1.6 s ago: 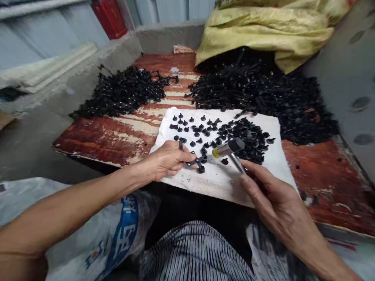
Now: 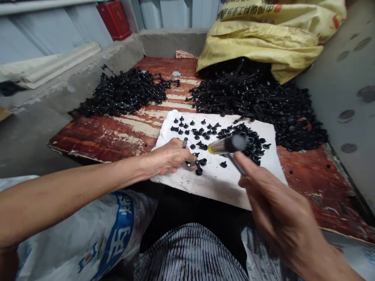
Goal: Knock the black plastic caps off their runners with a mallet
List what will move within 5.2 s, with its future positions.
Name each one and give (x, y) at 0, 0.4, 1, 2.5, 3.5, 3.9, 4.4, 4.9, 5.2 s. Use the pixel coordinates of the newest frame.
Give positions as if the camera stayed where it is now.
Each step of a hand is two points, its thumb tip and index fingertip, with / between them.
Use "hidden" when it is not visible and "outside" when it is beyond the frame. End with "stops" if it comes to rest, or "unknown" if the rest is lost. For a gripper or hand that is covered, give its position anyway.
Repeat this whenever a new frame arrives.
yellow-tipped metal mallet: (236, 160) (215, 159) (234, 164) (231, 163) (222, 159) (220, 149) (202, 149) (203, 148) (210, 147)
black plastic lattice runner: (195, 162) (195, 161) (187, 171) (188, 170) (183, 167) (184, 168) (183, 168) (183, 168) (191, 179)
left hand: (197, 160)/(190, 156) (197, 160)/(191, 158) (197, 162)/(186, 164) (193, 159)/(186, 167) (190, 157)/(180, 165) (190, 158)/(181, 166) (190, 159)/(181, 167) (189, 159)/(181, 167) (198, 170)/(188, 177)
right hand: (245, 184)/(232, 152) (239, 185)/(223, 156) (239, 181)/(231, 155) (238, 179)/(230, 156) (231, 172)/(221, 153) (231, 167)/(217, 141) (229, 169)/(209, 142) (226, 169)/(208, 145) (204, 160)/(204, 159)

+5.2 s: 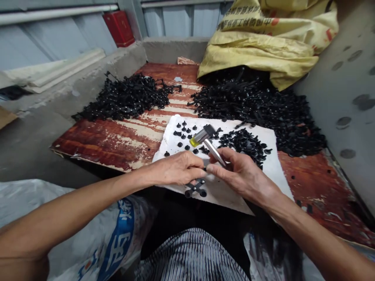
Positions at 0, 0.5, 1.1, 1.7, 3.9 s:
yellow-tipped metal mallet: (214, 152) (222, 154) (231, 160) (235, 159) (205, 144)
black plastic lattice runner: (196, 184) (194, 172) (188, 164) stops
left hand: (203, 175)/(193, 182) (193, 155)/(187, 168) (194, 157)/(192, 164) (195, 157)/(193, 163) (195, 157)/(186, 167)
right hand: (209, 166)/(209, 164) (213, 163)/(219, 174) (224, 167)/(224, 174) (226, 165)/(225, 174) (223, 163)/(208, 139)

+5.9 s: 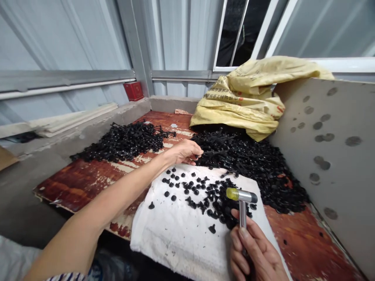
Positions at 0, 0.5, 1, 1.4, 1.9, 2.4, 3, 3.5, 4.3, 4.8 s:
yellow-tipped metal mallet: (243, 217) (262, 228) (251, 229) (247, 228) (243, 226) stops
black plastic lattice runner: (200, 156) (227, 221) (216, 235) (147, 209) (150, 213) (148, 219) (146, 215) stops
left hand: (203, 154)/(201, 154) (223, 233)/(212, 216) (240, 229)/(226, 225) (156, 207)/(145, 201) (160, 209)/(152, 214) (158, 218)/(149, 223) (157, 210)/(150, 212) stops
right hand: (238, 223)/(230, 214) (253, 224)/(247, 226) (236, 231)/(238, 232) (228, 235)/(236, 233) (223, 232)/(231, 231) stops

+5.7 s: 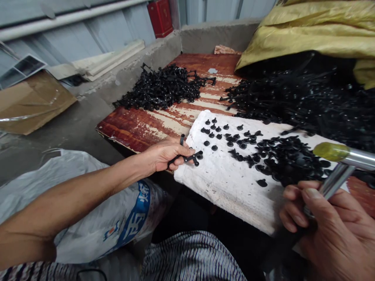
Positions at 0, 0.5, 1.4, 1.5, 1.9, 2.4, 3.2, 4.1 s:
yellow-tipped metal mallet: (335, 182) (240, 166) (245, 143) (237, 144) (213, 144) (253, 155) (257, 159) (238, 154)
black plastic lattice runner: (185, 157) (188, 156) (187, 155) (187, 155) (187, 156) (190, 136) stops
left hand: (196, 153)/(190, 154) (194, 153)/(191, 152) (190, 156)/(188, 151) (190, 157)/(188, 152) (189, 157)/(189, 156) (197, 136)/(192, 130) (197, 137)/(193, 134) (199, 136)/(195, 132)
right hand: (293, 183)/(299, 185) (247, 189)/(240, 157) (234, 172)/(224, 135) unknown

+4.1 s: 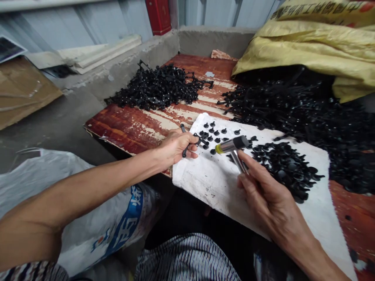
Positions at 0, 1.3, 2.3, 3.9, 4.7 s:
yellow-tipped metal mallet: (238, 160) (221, 139) (266, 170) (230, 145) (255, 165)
black plastic lattice runner: (190, 140) (191, 139) (207, 165) (203, 163) (225, 165)
left hand: (198, 139)/(195, 136) (196, 136)/(194, 134) (213, 154)/(204, 161) (209, 154)/(199, 161) (227, 170)/(213, 181)
right hand: (244, 176)/(236, 149) (237, 160)/(221, 142) (269, 179)/(259, 176) (240, 170)/(238, 144) (241, 173)/(244, 175)

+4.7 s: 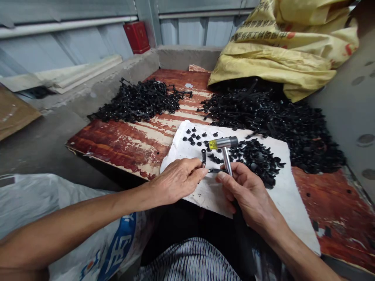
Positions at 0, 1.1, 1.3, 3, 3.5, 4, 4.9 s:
yellow-tipped metal mallet: (227, 162) (248, 163) (247, 163) (251, 142) (278, 167) (285, 169) (298, 175)
black plastic lattice runner: (204, 165) (199, 156) (200, 157) (191, 152) hidden hidden hidden
black plastic lattice runner: hidden hidden hidden hidden hidden (232, 93) (247, 187)
left hand: (206, 170)/(195, 181) (206, 153)/(201, 158) (205, 153)/(202, 158) (200, 146)/(193, 150) (197, 93)/(197, 91) (229, 93)/(230, 91) (283, 179)/(250, 185)
right hand: (215, 170)/(221, 172) (244, 171)/(243, 174) (243, 170)/(243, 174) (247, 159)/(243, 136) (278, 172)/(268, 162) unknown

